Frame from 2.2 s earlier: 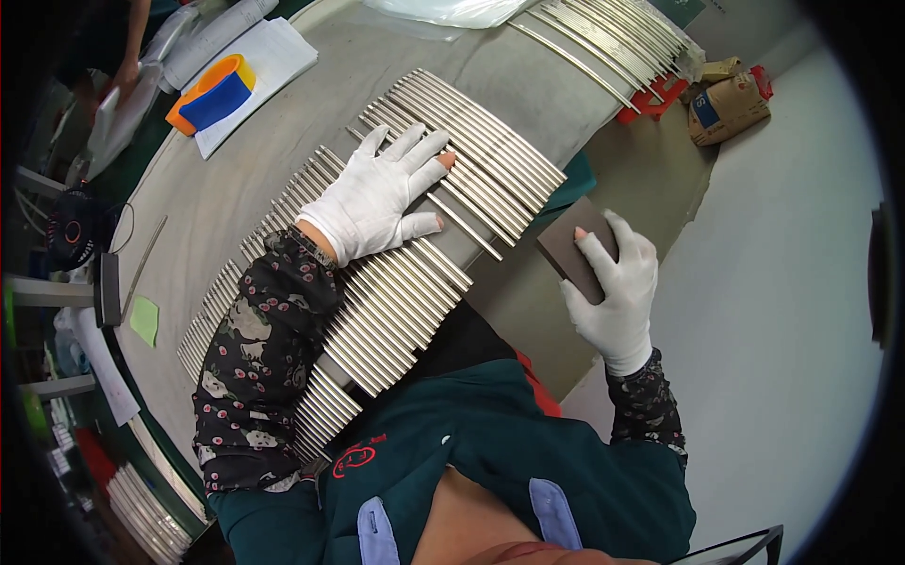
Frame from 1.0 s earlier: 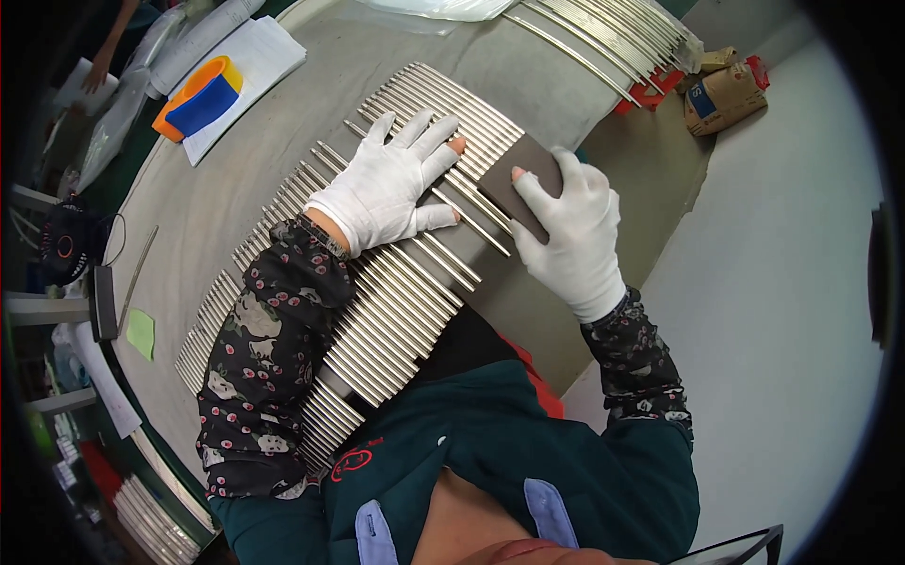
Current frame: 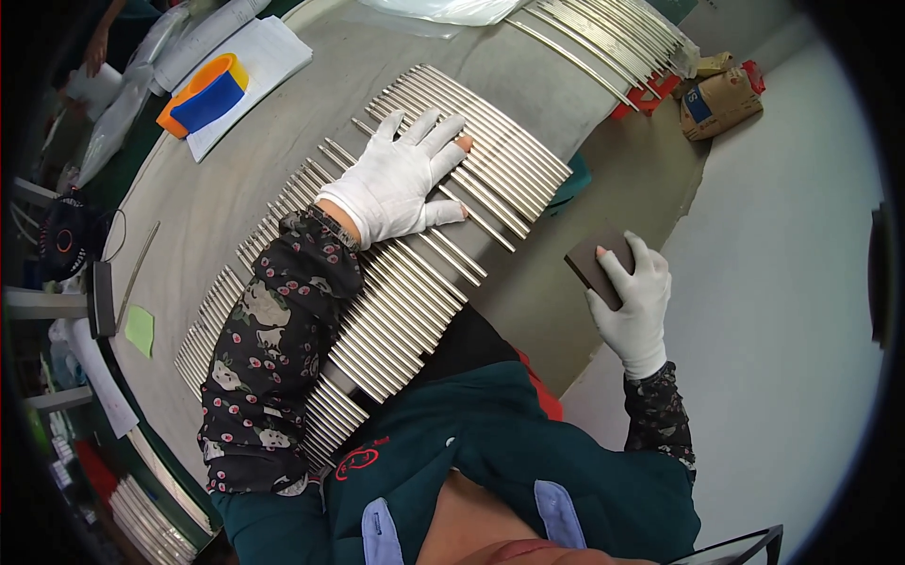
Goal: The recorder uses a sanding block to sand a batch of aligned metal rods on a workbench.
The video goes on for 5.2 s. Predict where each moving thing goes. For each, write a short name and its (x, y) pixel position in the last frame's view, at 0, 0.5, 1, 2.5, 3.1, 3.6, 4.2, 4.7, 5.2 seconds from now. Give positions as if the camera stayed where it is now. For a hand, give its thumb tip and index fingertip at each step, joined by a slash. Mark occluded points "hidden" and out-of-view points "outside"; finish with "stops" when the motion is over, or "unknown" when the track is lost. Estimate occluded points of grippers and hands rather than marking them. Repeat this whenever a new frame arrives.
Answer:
dark brown sanding block: (604, 268) (583, 261) (526, 210) (544, 296) (516, 293) (509, 311) (534, 306) (520, 304) (453, 271)
batch of shiny metal rods: (389, 251) (387, 254) (386, 257) (370, 277) (374, 266) (369, 275) (356, 286) stops
right hand: (597, 297)/(601, 255) (576, 290)/(584, 244) (525, 247)/(524, 201) (541, 330)/(541, 289) (516, 329)/(515, 285) (508, 347)/(505, 304) (528, 337)/(534, 295) (518, 342)/(517, 297) (462, 318)/(451, 273)

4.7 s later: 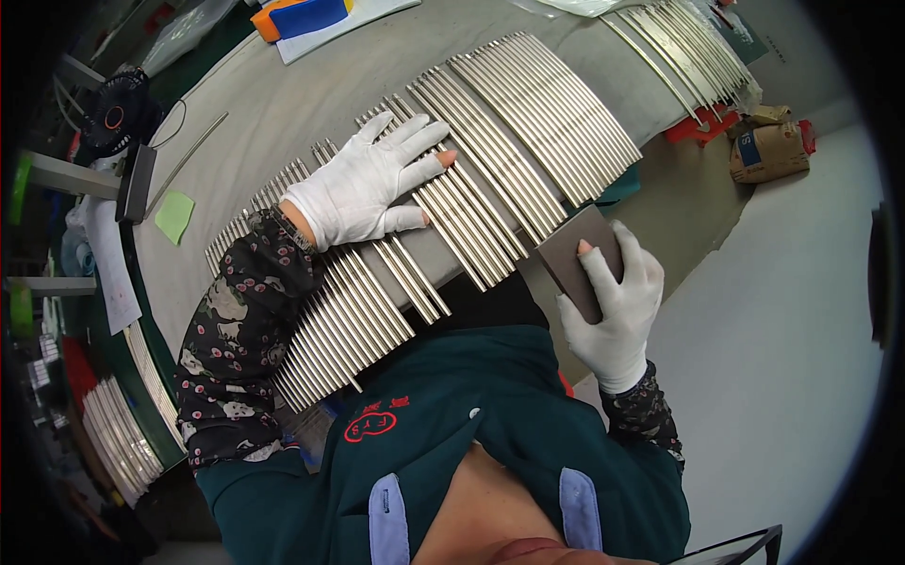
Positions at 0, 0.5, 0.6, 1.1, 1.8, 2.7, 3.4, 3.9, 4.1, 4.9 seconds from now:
dark brown sanding block: (581, 260) (526, 214) (559, 264) (591, 289) (533, 242) (542, 274) (555, 296) (537, 287) (570, 295) (595, 231)
left hand: (424, 220)/(452, 150) (426, 228)/(452, 157) (430, 233)/(448, 159) (432, 227)/(455, 151) (436, 247)/(452, 163) (433, 251)/(446, 163) (433, 246)/(446, 162) (439, 236)/(458, 151) (418, 252)/(445, 171) (434, 233)/(452, 148)
right hand: (569, 300)/(583, 249) (522, 264)/(527, 213) (545, 296)/(556, 249) (577, 319)/(590, 276) (521, 278)/(529, 228) (529, 313)/(537, 262) (548, 332)/(554, 285) (524, 321)/(538, 276) (552, 328)/(571, 284) (581, 267)/(598, 211)

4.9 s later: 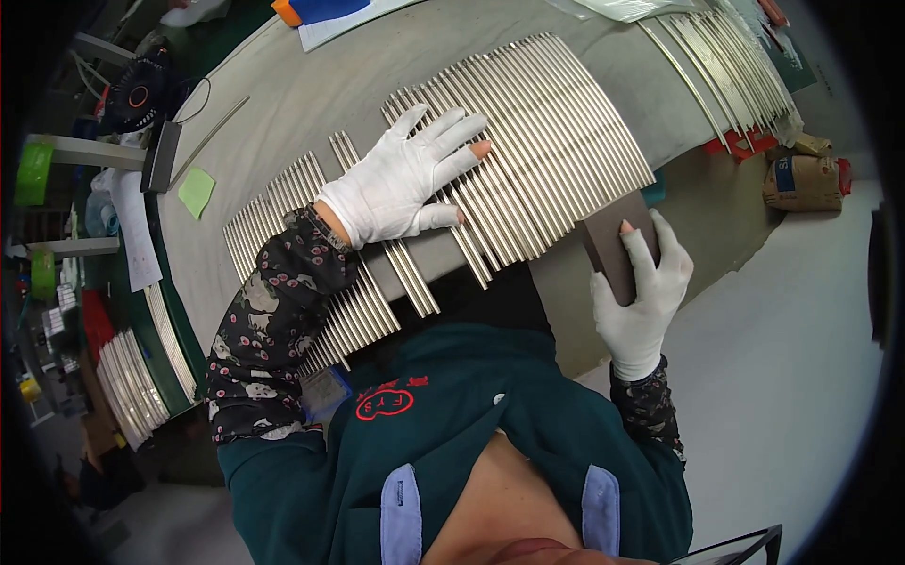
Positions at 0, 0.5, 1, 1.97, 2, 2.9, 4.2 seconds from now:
dark brown sanding block: (619, 246) (576, 265) (603, 282) (604, 283) (604, 283) (596, 284) (590, 312)
batch of shiny metal rods: (445, 202) (454, 201) (453, 199) (455, 204) (457, 202) (457, 201) (468, 200)
left hand: (465, 225)/(492, 143) (465, 225)/(496, 153) (476, 219)/(495, 150) (480, 220)/(497, 148) (479, 220)/(496, 148) (477, 223)/(506, 148) (469, 242)/(501, 169)
right hand: (601, 276)/(625, 228) (562, 295)/(581, 250) (584, 317)/(601, 268) (583, 307)/(600, 260) (587, 314)/(607, 268) (586, 319)/(596, 270) (581, 346)/(596, 302)

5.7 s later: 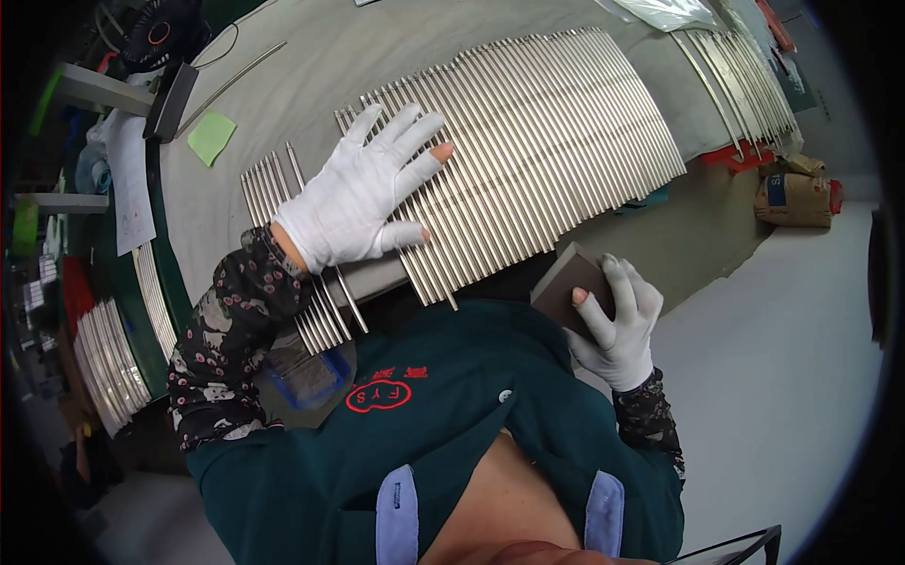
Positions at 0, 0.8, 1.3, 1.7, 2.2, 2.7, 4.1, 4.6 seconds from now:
dark brown sanding block: (573, 292) (645, 232) (601, 236) (584, 224) (586, 228) (579, 212) (568, 224) (567, 226)
batch of shiny metal rods: (481, 177) (478, 169) (471, 179) (473, 169) (475, 163) (447, 174) hidden (466, 167)
left hand: (433, 240)/(449, 139) (323, 245)/(309, 165) (398, 219)/(401, 116) (347, 236)/(343, 148) (455, 316)/(469, 236) (381, 257)/(385, 156) unknown
right hand: (574, 321)/(578, 290) (630, 257)/(655, 210) (590, 265)/(606, 218) (581, 254)/(590, 201) (579, 263)/(592, 209) (578, 249)/(580, 187) (566, 256)/(570, 201) (567, 259)/(568, 203)

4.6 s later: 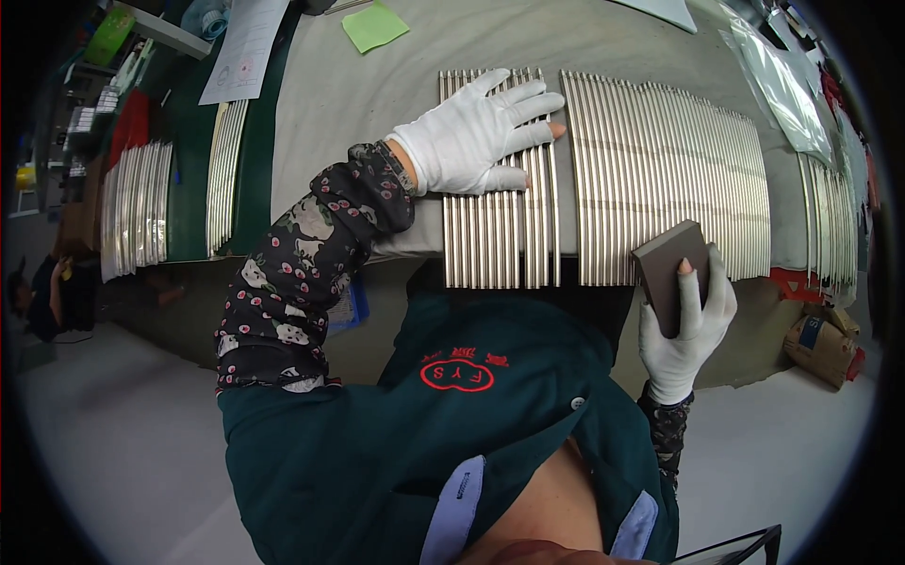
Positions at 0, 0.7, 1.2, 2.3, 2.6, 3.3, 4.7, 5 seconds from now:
dark brown sanding block: (672, 274) (716, 290) (709, 285) (706, 285) (720, 267) (685, 328) (589, 336) (638, 349)
batch of shiny metal rods: (608, 181) (617, 188) hidden (613, 185) (631, 184) (545, 194) (553, 194) (570, 182)
left hand: (529, 189)/(551, 124) (593, 211)/(629, 160) unknown
right hand: (652, 302)/(689, 257) (688, 312)/(738, 277) (683, 306)/(728, 268) (681, 304)/(725, 267) (697, 290)/(738, 247) (653, 339)/(707, 321) (561, 360)/(602, 330) (610, 364)/(655, 343)

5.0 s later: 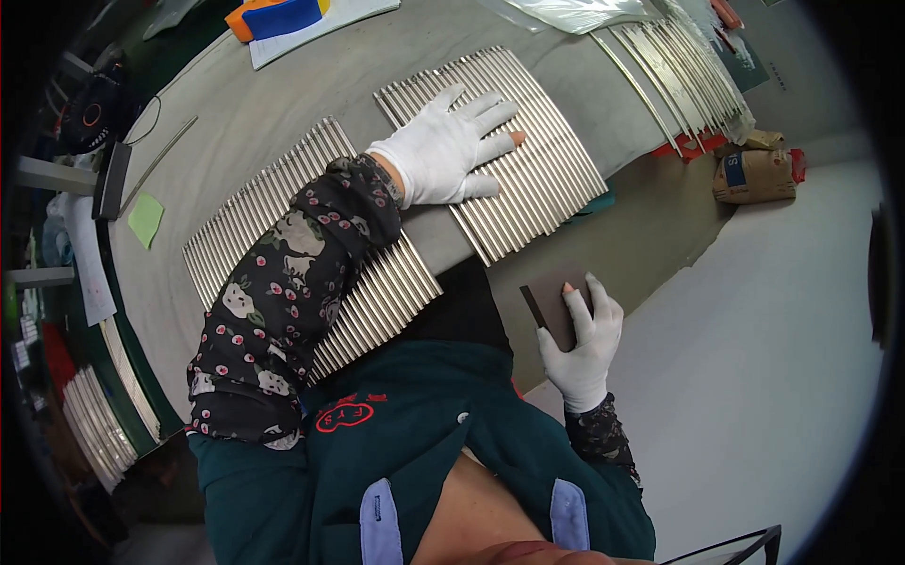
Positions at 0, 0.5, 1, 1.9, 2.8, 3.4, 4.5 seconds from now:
dark brown sanding block: (559, 304) (547, 269) (581, 286) (574, 242) (606, 242) (604, 225) (603, 268)
batch of shiny metal rods: (400, 205) (415, 204) (419, 193) (408, 197) (412, 192) stops
left hand: (495, 182)/(522, 127) (374, 222)/(391, 136) (569, 147)/(590, 97) (501, 170)/(523, 113) unknown
right hand: (544, 332)/(569, 288) (533, 301)/(555, 252) (564, 315)/(590, 272) (559, 274)/(581, 228) (591, 270)/(617, 228) (590, 257)/(614, 208) (591, 293)/(602, 255)

